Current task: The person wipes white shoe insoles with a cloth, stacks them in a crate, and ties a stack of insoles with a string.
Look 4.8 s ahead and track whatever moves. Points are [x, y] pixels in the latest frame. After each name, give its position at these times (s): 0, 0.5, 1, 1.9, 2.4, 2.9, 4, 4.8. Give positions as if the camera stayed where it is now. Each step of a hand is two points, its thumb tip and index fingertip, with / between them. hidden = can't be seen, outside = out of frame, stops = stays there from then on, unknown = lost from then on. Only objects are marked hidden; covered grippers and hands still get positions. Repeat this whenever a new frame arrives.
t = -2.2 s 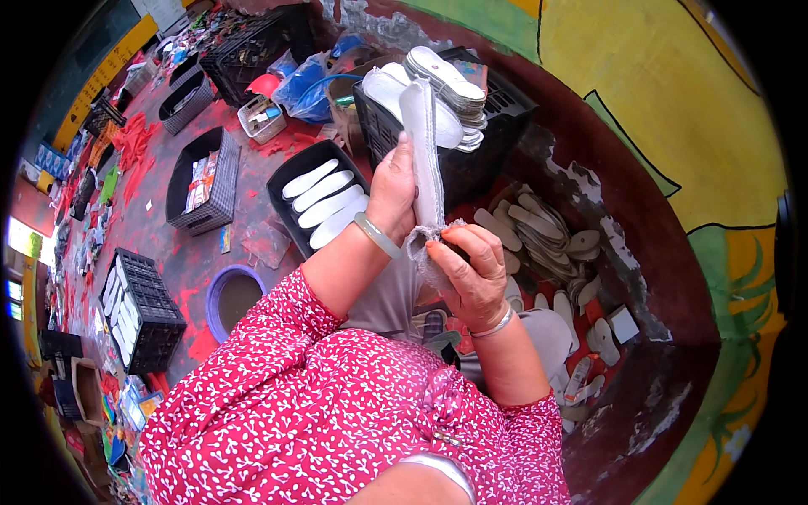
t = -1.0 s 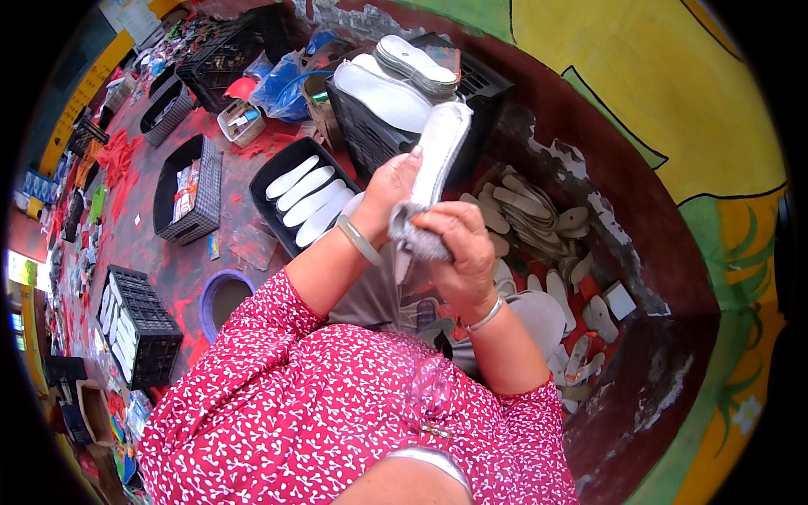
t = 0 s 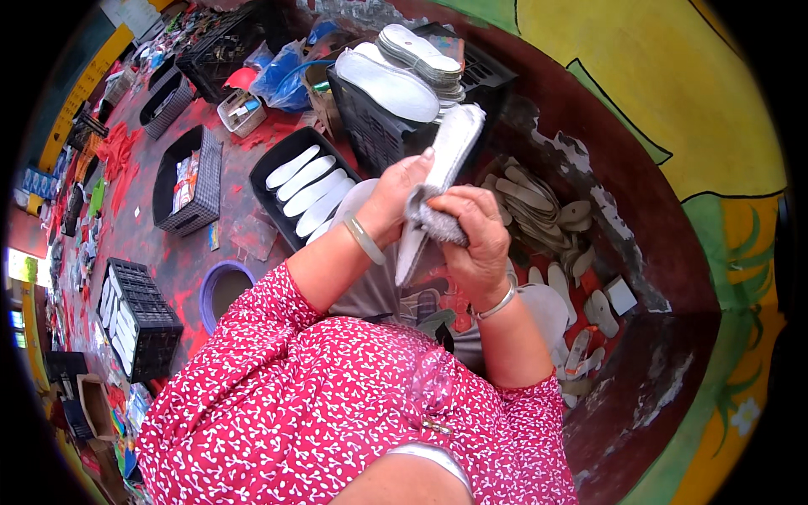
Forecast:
white insole with a purple stamp: [437, 181] [390, 165] [432, 191] [466, 206] [431, 215] [428, 239] [431, 244] [426, 246]
grey cloth: [434, 217] [382, 257] [549, 201] [514, 201] [542, 211] [496, 214] [492, 218] [465, 228]
left hand: [428, 151]/[447, 168] [372, 112]/[391, 133] [428, 189]/[427, 187] [448, 220]/[451, 198] [437, 204]/[449, 195] [442, 229]/[451, 217] [440, 239]/[445, 225] [437, 226]/[440, 182]
right hand: [442, 229]/[437, 204] [406, 271]/[392, 258] [578, 190]/[560, 162] [514, 193]/[514, 187] [555, 195]/[552, 171] [486, 199]/[495, 183] [491, 208]/[493, 187] [463, 207]/[464, 191]

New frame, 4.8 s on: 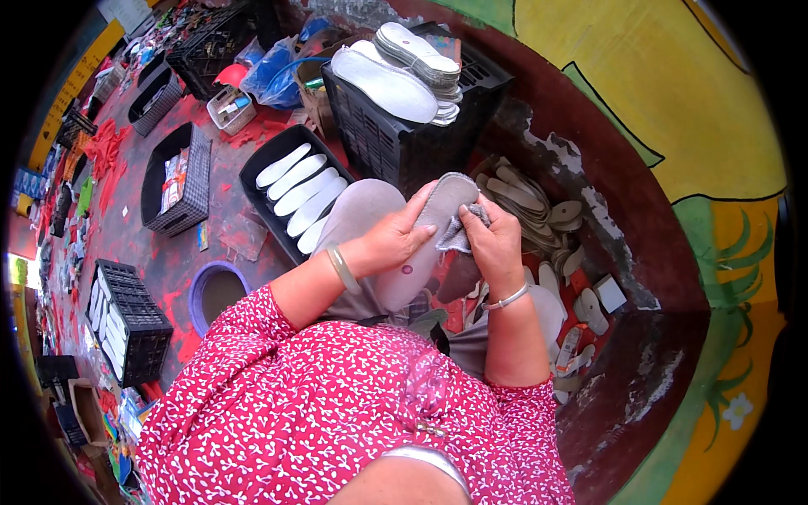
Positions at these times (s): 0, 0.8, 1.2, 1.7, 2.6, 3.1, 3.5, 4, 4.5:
white insole with a purple stamp: [423, 247] [431, 178] [385, 164] [367, 154] [381, 257] [389, 247] [360, 195] [419, 197] [429, 219]
grey cloth: [462, 230] [495, 259] [432, 279] [412, 297] [416, 169] [426, 186] [358, 251] [442, 210] [507, 215]
left hand: [434, 228]/[436, 183] [355, 175]/[372, 152] [364, 160]/[348, 126] [340, 134]/[330, 105] [402, 224]/[420, 179] [401, 207]/[408, 160] [356, 161]/[352, 128] [400, 225]/[411, 193] [399, 241]/[414, 215]
right hand: [460, 209]/[461, 192] [514, 203]/[510, 193] [456, 223]/[450, 221] [423, 242]/[414, 234] [427, 179]/[434, 147] [423, 230]/[429, 188] [377, 295]/[357, 257] [444, 253]/[440, 217] [527, 226]/[532, 189]

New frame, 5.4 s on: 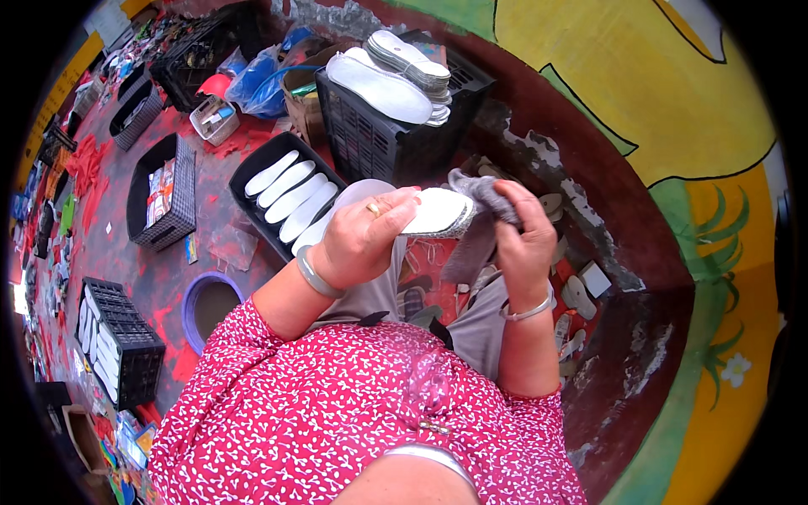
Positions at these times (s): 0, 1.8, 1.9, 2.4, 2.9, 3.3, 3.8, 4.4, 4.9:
white insole with a purple stamp: [427, 212] [351, 161] [362, 169] [409, 221] [382, 203] [385, 207] [358, 207] [337, 195] [321, 201]
grey cloth: [481, 215] [440, 289] [441, 289] [436, 256] [426, 300] [437, 297] [439, 296] [426, 282] [433, 233]
left hand: [394, 219]/[416, 200] [335, 135]/[328, 114] [344, 139]/[337, 117] [429, 212]/[432, 175] [384, 175]/[378, 153] [397, 213]/[390, 172] [370, 218]/[371, 199] [354, 212]/[362, 201] [353, 224]/[347, 184]
right hand: [507, 218]/[505, 182] [461, 275]/[438, 259] [463, 254]/[440, 245] [449, 217]/[450, 190] [415, 269]/[403, 262] [432, 256]/[421, 247] [434, 263]/[426, 250] [421, 246]/[412, 237] [426, 213]/[408, 196]

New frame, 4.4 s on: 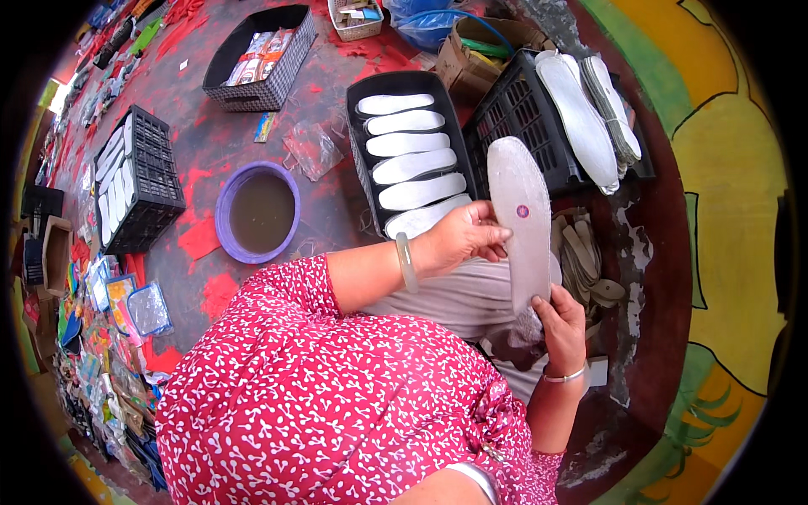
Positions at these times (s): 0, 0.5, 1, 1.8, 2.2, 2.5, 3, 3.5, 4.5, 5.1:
white insole with a purple stamp: [524, 223] [514, 228] [479, 221] [395, 103] stops
grey cloth: [520, 333] [557, 298] [564, 252] [519, 204] [513, 196] [509, 194] [516, 205] [533, 249] [573, 306] [567, 311]
plain white insole: [577, 120] [577, 120] [577, 120] [577, 120] [577, 120] [577, 120] [577, 120] [577, 120] [574, 125] [605, 162]
left hand: [506, 233]/[514, 223] [503, 248]/[529, 212] [453, 249]/[475, 214] [394, 106]/[396, 98] [391, 115]/[393, 99] [394, 117]/[398, 95] [391, 108]/[397, 97] [480, 121]/[482, 116] [558, 130]/[586, 114] [609, 162]/[615, 153]
right hand: [537, 300]/[533, 285] [560, 275]/[559, 251] [536, 250]/[528, 215] [468, 229]/[460, 202] [461, 223]/[452, 194] [459, 222]/[449, 191] [456, 230]/[449, 199] [575, 236]/[570, 221] [614, 288]/[607, 278] [598, 285]/[597, 272]

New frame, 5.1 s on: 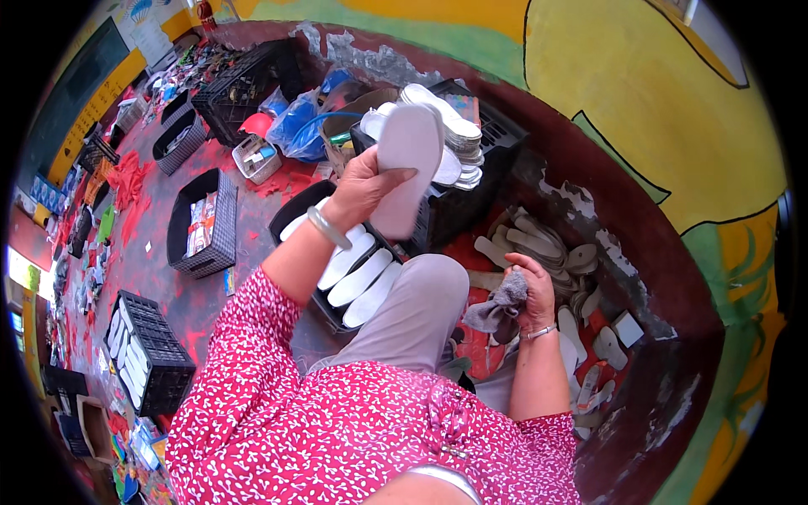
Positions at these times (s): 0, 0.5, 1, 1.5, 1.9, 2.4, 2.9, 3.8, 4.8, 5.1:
grey cloth: [500, 307] [492, 304] [495, 306] [507, 303] [528, 278] [502, 245] [473, 273] [532, 258] [469, 289] [497, 312]
plain white insole: [404, 172] [462, 294] [464, 300] [467, 301] [453, 291] [466, 295] [447, 234] [481, 308] [437, 222] [443, 217]
left hand: [407, 169]/[413, 156] [475, 279]/[470, 236] [475, 286]/[478, 258] [477, 298]/[486, 275] [466, 265]/[474, 252] [479, 268]/[484, 251] [440, 200]/[439, 187] [499, 285]/[503, 266] [424, 192]/[424, 180] [431, 186]/[423, 173]
right hand: [516, 265]/[508, 255] [502, 269]/[506, 242] [501, 269]/[496, 248] [509, 275]/[514, 248] [559, 252]/[552, 241] [504, 264]/[504, 244] [479, 297]/[473, 275] [531, 267]/[536, 252] [478, 315]/[469, 303] [515, 288]/[502, 266]

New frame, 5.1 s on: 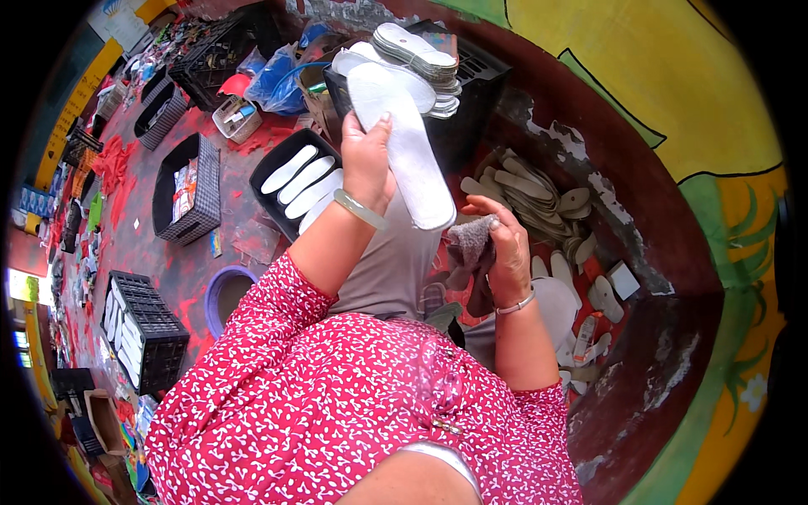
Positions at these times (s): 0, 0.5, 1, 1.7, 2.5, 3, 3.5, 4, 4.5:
grey cloth: [468, 252] [486, 270] [503, 251] [513, 202] [502, 190] [425, 238] [514, 197] [432, 241] [448, 213]
plain white insole: [404, 146] [464, 181] [434, 189] [457, 236] [453, 234] [406, 172] [459, 249] [406, 171] [400, 150]
left hand: [387, 113]/[380, 100] [420, 136]/[463, 127] [439, 150]/[448, 146] [467, 225]/[472, 216] [460, 200]/[469, 192] [394, 126]/[405, 121] [474, 212]/[484, 206] [390, 122]/[400, 115] [368, 116]/[380, 110]
right hand: [488, 223]/[474, 198] [476, 224]/[463, 212] [528, 203]/[509, 208] [517, 211]/[522, 188] [499, 209]/[507, 189] [443, 255]/[435, 245] [513, 211]/[522, 198] [450, 260]/[440, 244] [455, 233]/[458, 215]

